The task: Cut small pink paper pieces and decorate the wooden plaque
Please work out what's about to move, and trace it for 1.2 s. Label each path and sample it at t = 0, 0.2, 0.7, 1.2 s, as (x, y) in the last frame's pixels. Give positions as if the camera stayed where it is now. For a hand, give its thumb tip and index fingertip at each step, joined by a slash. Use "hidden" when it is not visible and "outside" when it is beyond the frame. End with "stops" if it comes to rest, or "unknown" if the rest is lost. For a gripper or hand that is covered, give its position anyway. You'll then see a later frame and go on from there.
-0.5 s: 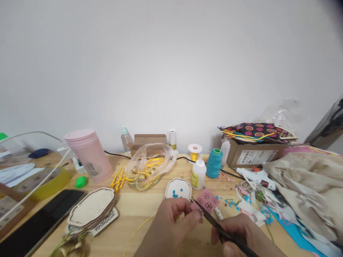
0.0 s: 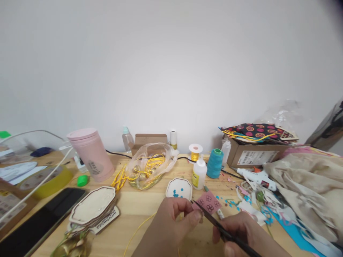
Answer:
right hand: (222, 250)/(220, 253) (221, 250)/(213, 249) (219, 240)/(209, 245) (221, 253)/(209, 247)

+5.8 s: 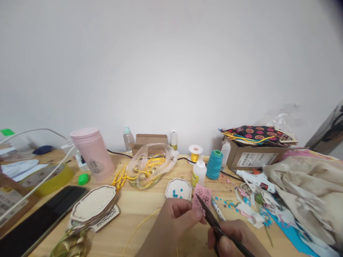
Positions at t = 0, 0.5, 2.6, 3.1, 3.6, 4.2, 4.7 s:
pink paper sheet with drawn flowers: (202, 198) (205, 197) (206, 203) (206, 207) (210, 199) (209, 205) (209, 208)
left hand: (203, 208)/(204, 220) (207, 205)/(209, 212) (205, 213)/(204, 222) (201, 216)/(198, 225) (205, 209)/(204, 213) (200, 204)/(203, 212) (201, 208)/(202, 217)

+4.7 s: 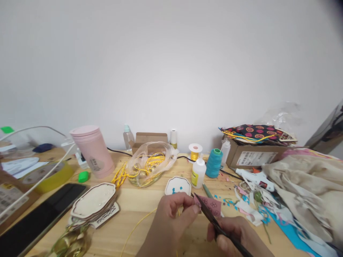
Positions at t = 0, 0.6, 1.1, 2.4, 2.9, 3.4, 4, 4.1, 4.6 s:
black scissors: (218, 226) (217, 227) (217, 226) (242, 210) (223, 227) (218, 225) stops
pink paper sheet with drawn flowers: (208, 206) (208, 206) (206, 203) (215, 211) (196, 191) (199, 196) (207, 206) stops
left hand: (200, 205)/(201, 214) (199, 206)/(199, 214) (198, 201)/(197, 210) (209, 205)/(213, 215) (190, 188)/(196, 196) (190, 191)/(197, 200) (198, 200)/(202, 211) (198, 200)/(203, 211) (198, 201)/(201, 214)
right hand: (215, 238)/(221, 251) (214, 239)/(221, 253) (215, 240)/(216, 248) (226, 202)/(222, 197) (234, 255)/(209, 251) (210, 229)/(211, 250) (210, 232)/(219, 251) (210, 231)/(219, 249) (208, 233)/(218, 249)

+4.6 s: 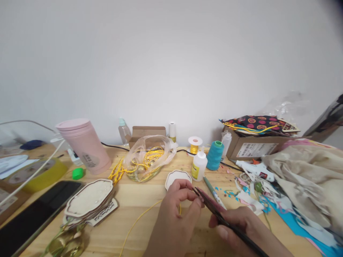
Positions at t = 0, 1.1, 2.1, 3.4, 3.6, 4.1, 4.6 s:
right hand: (211, 227)/(222, 241) (212, 231)/(230, 242) (211, 229)/(223, 242) (211, 236)/(224, 243) (212, 234)/(224, 242) (219, 229)/(221, 241) (215, 229)/(215, 236)

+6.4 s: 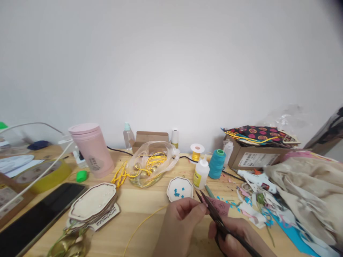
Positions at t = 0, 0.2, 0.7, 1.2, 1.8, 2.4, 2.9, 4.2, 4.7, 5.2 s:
pink paper sheet with drawn flowers: (217, 207) (217, 207) (216, 206) (217, 208) (218, 210) (214, 212) (214, 212) (209, 206) (208, 205) (197, 221)
left hand: (207, 202)/(209, 214) (207, 202)/(210, 215) (207, 202)/(210, 213) (206, 203)/(212, 215) (207, 204)/(210, 216) (204, 210)/(202, 220) (203, 210)/(201, 219) (200, 201)/(201, 210) (199, 200)/(202, 208) (197, 201)/(200, 211)

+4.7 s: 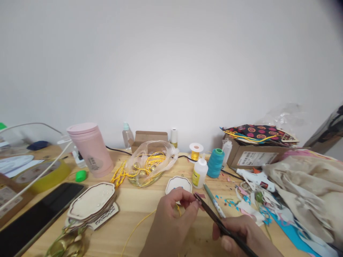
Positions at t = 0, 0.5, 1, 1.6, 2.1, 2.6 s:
black scissors: (222, 227) (222, 228) (229, 217) (219, 227) (230, 218) (253, 225)
pink paper sheet with drawn flowers: (206, 204) (195, 220) (195, 220) (195, 220) (197, 217) (193, 217)
tiny pink paper flower cutout: hidden (196, 202) (178, 189) (178, 184) stops
left hand: (197, 199)/(199, 206) (195, 200)/(197, 210) (179, 186)/(178, 191) (179, 177)/(175, 181) (184, 217)/(189, 218) (184, 222)/(187, 217)
right hand: (218, 240)/(225, 251) (215, 241)/(230, 253) (217, 217)/(229, 235) (210, 238)/(223, 246) (222, 228)/(215, 223) (226, 216)/(231, 204)

